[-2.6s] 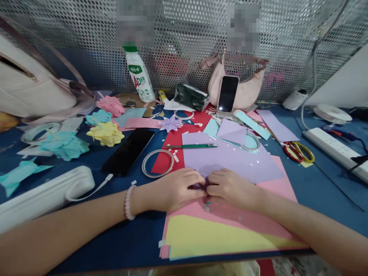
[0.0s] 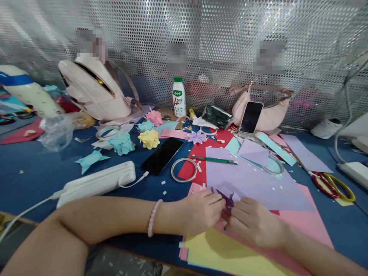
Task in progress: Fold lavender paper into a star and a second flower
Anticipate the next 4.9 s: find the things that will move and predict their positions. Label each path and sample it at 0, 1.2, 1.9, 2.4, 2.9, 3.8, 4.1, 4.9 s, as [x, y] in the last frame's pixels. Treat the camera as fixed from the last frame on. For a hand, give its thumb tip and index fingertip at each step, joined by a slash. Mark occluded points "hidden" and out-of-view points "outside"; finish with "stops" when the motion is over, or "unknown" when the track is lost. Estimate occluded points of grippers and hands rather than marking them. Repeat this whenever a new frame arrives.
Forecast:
folded lavender origami piece: [227, 199] [228, 197] [228, 199] [229, 199] [229, 198] [230, 200] [230, 192] [225, 190]
right hand: [228, 219]/[236, 227] [237, 194]/[226, 187] [231, 193]/[223, 189] [233, 194]/[228, 189] [232, 195]/[227, 185] [236, 191]/[232, 195] [242, 184]/[236, 187] [242, 192]/[235, 193]

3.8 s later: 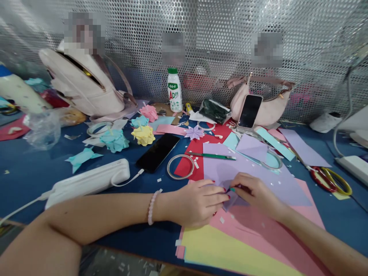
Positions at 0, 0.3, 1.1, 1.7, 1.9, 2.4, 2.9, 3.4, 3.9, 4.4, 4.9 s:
folded lavender origami piece: [228, 197] [228, 189] [223, 187] [223, 187] [222, 188] [222, 186] [224, 183] [225, 184] [222, 189] stops
left hand: [217, 216]/[223, 208] [213, 198]/[228, 192] [217, 175]/[212, 185] [227, 206]/[222, 200] [224, 197]/[218, 201] [218, 187]/[213, 193] [217, 185]/[214, 194] [217, 185]/[214, 196] [216, 186]/[208, 196] [218, 192]/[222, 195] [218, 195]/[222, 197]
right hand: [235, 188]/[231, 192] [241, 181]/[234, 184] [241, 189]/[234, 191] [238, 190]/[230, 191] [236, 191]/[229, 192] [232, 192]/[229, 191] [232, 190]/[230, 188] [233, 188]/[233, 189] [235, 196]/[228, 195] [230, 195]/[226, 197] [221, 197]/[224, 194]

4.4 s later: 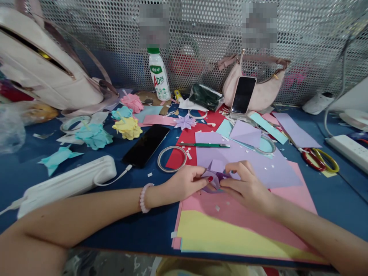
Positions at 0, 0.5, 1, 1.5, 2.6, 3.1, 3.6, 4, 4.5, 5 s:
folded lavender origami piece: [216, 176] [216, 178] [217, 177] [225, 177] [218, 174] [218, 175] [221, 171] [219, 172] [219, 174] [219, 176]
left hand: [212, 182]/[216, 184] [212, 184]/[216, 186] [213, 184]/[212, 188] [214, 184]/[211, 189] [216, 185]/[215, 180] [216, 188]/[212, 187] [219, 175]/[212, 189] [218, 179]/[206, 192] [217, 180]/[207, 195] [214, 190]/[204, 202]
right hand: [224, 183]/[220, 186] [215, 186]/[218, 183] [217, 181]/[220, 179] [222, 183]/[228, 159] [221, 181]/[219, 171] [221, 182]/[227, 194] [224, 180]/[232, 195] [221, 180]/[226, 193] [219, 187]/[229, 198] [218, 183]/[227, 200]

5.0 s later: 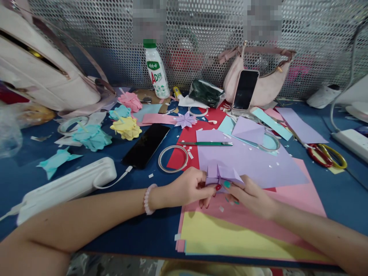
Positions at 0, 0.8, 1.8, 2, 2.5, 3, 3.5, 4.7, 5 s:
folded lavender origami piece: [222, 176] [219, 188] [222, 185] [223, 187] [218, 197] [215, 199] [212, 199] [219, 193] [218, 195]
left hand: [217, 191]/[208, 203] [217, 182]/[201, 194] [218, 187]/[210, 201] [217, 191]/[201, 202] [218, 184]/[201, 192] [216, 182]/[208, 192] [215, 178]/[222, 178] [215, 182]/[221, 166] [214, 183]/[221, 169]
right hand: [222, 184]/[231, 201] [231, 187]/[245, 196] [239, 181]/[241, 188] [234, 180]/[237, 189] [232, 186]/[235, 196] [229, 185]/[229, 193] [221, 189]/[224, 197] [223, 177]/[226, 183] [223, 179]/[225, 186]

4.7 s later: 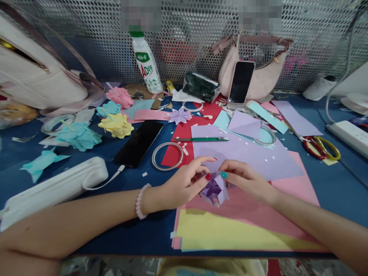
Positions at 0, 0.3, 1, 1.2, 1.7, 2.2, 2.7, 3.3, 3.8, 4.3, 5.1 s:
folded lavender origami piece: [214, 189] [213, 191] [218, 179] [219, 179] [215, 187] [215, 189] [216, 191] [218, 191] [221, 197] [221, 185] [219, 186]
left hand: [210, 178]/[216, 161] [209, 179]/[217, 165] [210, 175]/[212, 174] [209, 176]/[210, 176] [209, 178]/[210, 182] [210, 180]/[208, 186] [209, 178]/[207, 186] [211, 183]/[215, 182] [213, 188]/[216, 187] [213, 187]/[219, 182] [218, 196]/[221, 175]
right hand: [219, 173]/[221, 179] [218, 175]/[221, 182] [229, 177]/[218, 169] [226, 173]/[217, 169] [222, 176]/[218, 181] [221, 176]/[216, 180] [219, 177]/[216, 181] [226, 182]/[214, 181] [217, 178]/[222, 187] [222, 166]/[225, 178] [230, 171]/[221, 170]

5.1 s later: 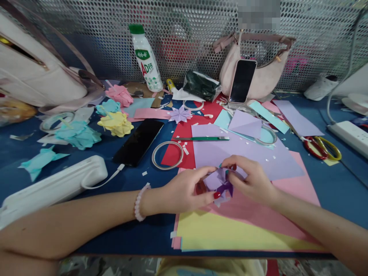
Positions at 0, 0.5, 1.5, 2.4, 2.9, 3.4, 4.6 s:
left hand: [218, 196]/[221, 175] [212, 183]/[215, 164] [214, 199]/[220, 198] [222, 265]/[226, 210] [223, 255]/[226, 208] [223, 262]/[227, 208] [220, 258]/[225, 211]
right hand: [231, 171]/[222, 170] [231, 170]/[225, 169] [229, 193]/[227, 187] [229, 181]/[230, 188] [226, 181]/[229, 188] [223, 181]/[225, 189] [224, 182]/[220, 187]

